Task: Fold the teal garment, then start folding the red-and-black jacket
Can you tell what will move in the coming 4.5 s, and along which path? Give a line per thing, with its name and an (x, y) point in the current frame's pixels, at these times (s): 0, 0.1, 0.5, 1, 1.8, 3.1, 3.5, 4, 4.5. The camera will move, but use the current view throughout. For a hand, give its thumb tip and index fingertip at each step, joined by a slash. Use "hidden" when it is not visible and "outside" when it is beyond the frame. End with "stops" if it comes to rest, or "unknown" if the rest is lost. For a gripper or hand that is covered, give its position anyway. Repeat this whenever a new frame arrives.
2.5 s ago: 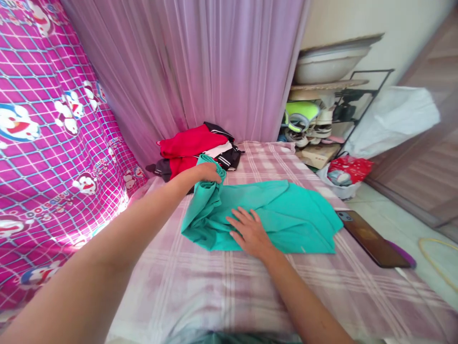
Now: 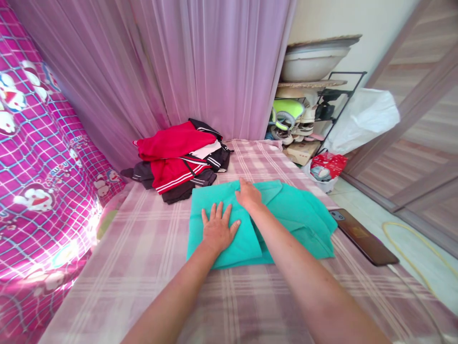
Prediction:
teal garment: (256, 226) (256, 225) (255, 227) (254, 226) (239, 235) (233, 237) stops
left hand: (239, 220)/(230, 205) (239, 221)/(231, 205) (243, 229)/(234, 210) (244, 231)/(234, 211) (186, 214)/(180, 202) (219, 207)/(216, 199) stops
right hand: (238, 188)/(240, 176) (233, 182)/(228, 171) (226, 193)/(223, 191) (233, 196)/(229, 193) (219, 203)/(217, 200) (241, 221)/(239, 210) (260, 217)/(256, 207) (244, 202)/(242, 191) (242, 193)/(249, 187)

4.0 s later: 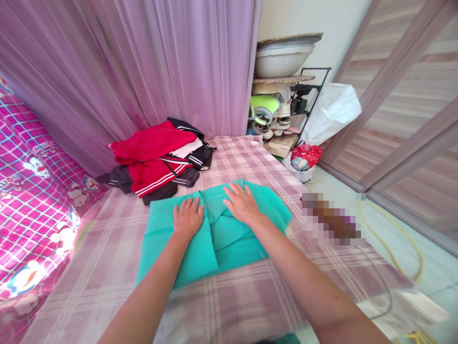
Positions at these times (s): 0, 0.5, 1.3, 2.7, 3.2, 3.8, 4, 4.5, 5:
right hand: (223, 199)/(223, 188) (224, 190)/(231, 183) (238, 219)/(237, 208) (240, 194)/(230, 193) (242, 194)/(233, 186) (226, 193)/(229, 185) (227, 190)/(230, 185) (206, 192)/(209, 190) (226, 187)/(231, 181)

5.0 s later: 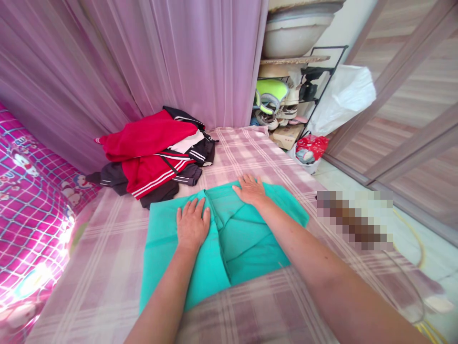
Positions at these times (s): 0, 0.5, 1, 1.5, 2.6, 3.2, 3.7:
left hand: (206, 210)/(204, 199) (207, 209)/(204, 200) (207, 209)/(204, 199) (207, 208)/(203, 198) (159, 222)/(156, 227) (161, 225)/(159, 221) (149, 230)/(153, 207)
right hand: (232, 186)/(237, 177) (230, 201)/(231, 191) (232, 221)/(230, 207) (249, 230)/(246, 213) (205, 260)/(204, 260) outside/(151, 299) (150, 300)/(152, 289)

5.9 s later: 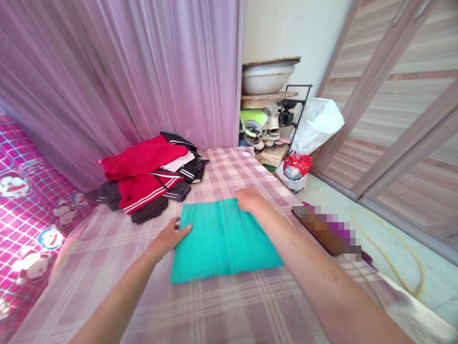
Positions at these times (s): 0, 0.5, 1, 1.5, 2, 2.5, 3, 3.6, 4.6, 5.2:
left hand: (189, 224)/(182, 216) (207, 214)/(203, 205) (200, 214)/(196, 206) (185, 223)/(181, 215) (181, 240)/(182, 241) (180, 240)/(182, 245) (175, 238)/(178, 246) (214, 223)/(210, 211) (198, 234)/(194, 220) (191, 247)/(190, 232)
right hand: (231, 196)/(227, 197) (225, 210)/(228, 202) (248, 207)/(250, 201) (262, 215)/(261, 218) (263, 222)/(265, 236) (267, 224)/(266, 230) (274, 220)/(270, 224) (234, 218)/(237, 208) (240, 217)/(243, 208) (270, 240)/(263, 227)

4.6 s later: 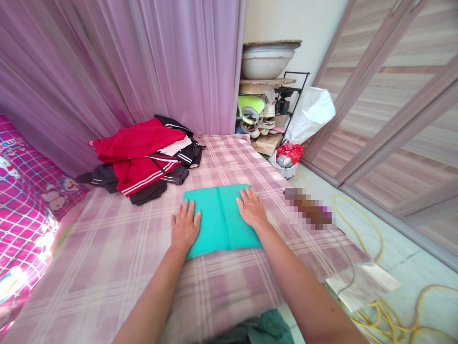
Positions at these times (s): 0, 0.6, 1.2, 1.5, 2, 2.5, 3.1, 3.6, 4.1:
teal garment: (220, 219) (224, 217) (224, 216) (223, 212) (223, 215) (223, 216) (222, 215) (220, 165) (229, 131)
left hand: (198, 213)/(193, 201) (192, 223)/(191, 211) (188, 255)/(193, 233) (181, 242)/(188, 231) (176, 236)/(174, 236) (187, 231)/(184, 237) (190, 223)/(187, 221) (195, 167)/(193, 163) (208, 145)/(206, 140)
right hand: (237, 198)/(240, 190) (264, 216)/(258, 206) (274, 236)/(259, 225) (272, 223)/(258, 216) (278, 236)/(262, 220) (263, 218)/(270, 229) (262, 215)/(262, 208) (256, 163)/(254, 153) (254, 133)/(254, 129)

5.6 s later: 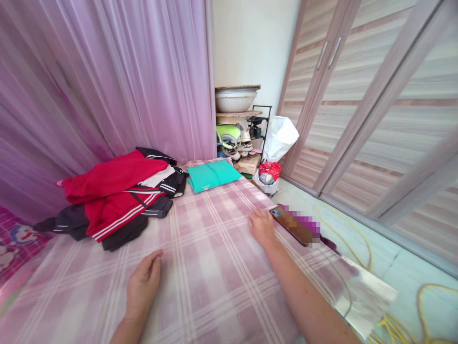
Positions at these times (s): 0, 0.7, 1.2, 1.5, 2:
brown smartphone: (291, 226) (283, 230) (280, 226) (282, 216) (288, 217)
right hand: (251, 221)/(248, 214) (267, 227)/(265, 218) (273, 232)/(270, 221) (277, 217)/(271, 217) (284, 211)/(282, 216)

